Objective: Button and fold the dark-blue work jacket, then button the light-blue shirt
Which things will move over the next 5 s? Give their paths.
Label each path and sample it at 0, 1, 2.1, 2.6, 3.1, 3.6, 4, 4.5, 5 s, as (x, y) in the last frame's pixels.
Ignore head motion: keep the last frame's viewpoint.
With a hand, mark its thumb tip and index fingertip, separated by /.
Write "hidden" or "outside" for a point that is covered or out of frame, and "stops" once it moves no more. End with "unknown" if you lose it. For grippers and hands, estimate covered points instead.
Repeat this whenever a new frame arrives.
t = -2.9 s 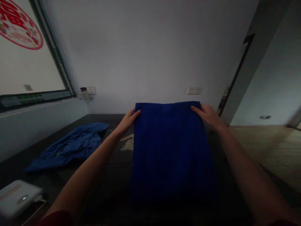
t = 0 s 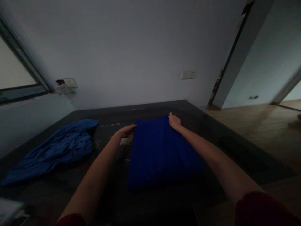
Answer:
right hand: (169, 116)/(169, 116) (166, 122)/(168, 120) (183, 138)/(184, 142) (175, 123)/(176, 125) (167, 121)/(169, 121) (170, 122)/(172, 122) (167, 123)/(168, 120) (163, 117)/(164, 114) (160, 127)/(163, 123)

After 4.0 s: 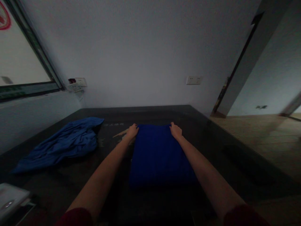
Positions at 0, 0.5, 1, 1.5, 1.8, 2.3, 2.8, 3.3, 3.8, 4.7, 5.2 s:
left hand: (139, 128)/(137, 126) (147, 127)/(146, 126) (147, 131)/(144, 126) (147, 132)/(144, 126) (147, 132)/(144, 127) (148, 132)/(144, 126) (147, 130)/(144, 126) (140, 125)/(137, 121) (131, 175)/(130, 179) (135, 183)/(130, 182) (135, 191)/(127, 194)
right hand: (170, 126)/(171, 124) (166, 121)/(167, 117) (163, 130)/(166, 126) stops

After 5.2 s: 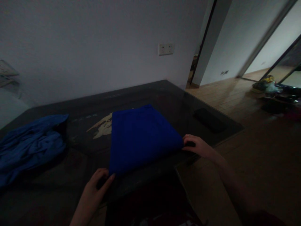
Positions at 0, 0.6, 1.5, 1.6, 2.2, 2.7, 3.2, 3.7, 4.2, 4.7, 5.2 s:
left hand: (116, 174)/(111, 178) (117, 165)/(113, 175) (138, 149)/(136, 137) stops
right hand: (181, 148)/(185, 147) (179, 141)/(185, 146) (182, 141)/(184, 143) (181, 141)/(180, 141) (175, 130)/(174, 128) (175, 131)/(175, 131) (171, 133)/(168, 128) (175, 135)/(174, 133) (150, 134)/(152, 123) (155, 138)/(155, 126) (157, 138)/(156, 127)

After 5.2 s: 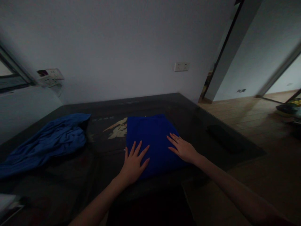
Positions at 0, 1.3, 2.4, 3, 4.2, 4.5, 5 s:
left hand: (147, 158)/(149, 146) (160, 168)/(156, 147) (141, 132)/(136, 126) (137, 123)/(134, 118) unknown
right hand: (169, 148)/(167, 137) (158, 159)/(154, 145) (160, 129)/(163, 123) (158, 120)/(159, 114) (175, 118)/(174, 119) (180, 141)/(186, 145) (178, 143)/(180, 140)

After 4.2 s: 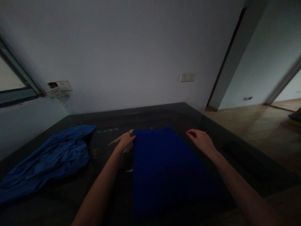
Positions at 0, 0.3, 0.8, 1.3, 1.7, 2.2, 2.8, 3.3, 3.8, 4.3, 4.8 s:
dark-blue work jacket: (165, 168) (164, 168) (163, 163) (170, 153) (188, 134) (200, 126) (203, 125) (205, 124) stops
right hand: (187, 134)/(185, 135) (195, 162)/(201, 167) (193, 165)/(193, 159) (196, 153)/(194, 143) (207, 132)/(204, 124) (220, 128)/(217, 121) (223, 129)/(223, 122) (217, 131)/(214, 127) (214, 126)/(212, 122) (194, 114)/(193, 112) (194, 115)/(194, 112)

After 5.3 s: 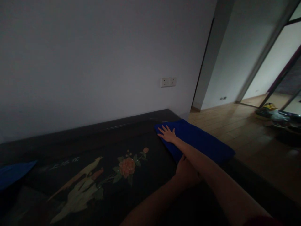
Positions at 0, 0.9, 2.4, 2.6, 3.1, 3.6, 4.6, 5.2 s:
light-blue shirt: (13, 174) (13, 174) outside outside (53, 193) (106, 223) outside outside
left hand: (207, 172)/(205, 157) (207, 175)/(208, 162) outside outside (45, 198)/(46, 195) (81, 184)/(87, 175) outside/(88, 208) (13, 223)/(37, 199)
right hand: (158, 133)/(159, 127) (155, 132)/(157, 128) outside outside (77, 222)/outside outside (140, 164)/(132, 164) (163, 137)/(158, 132)

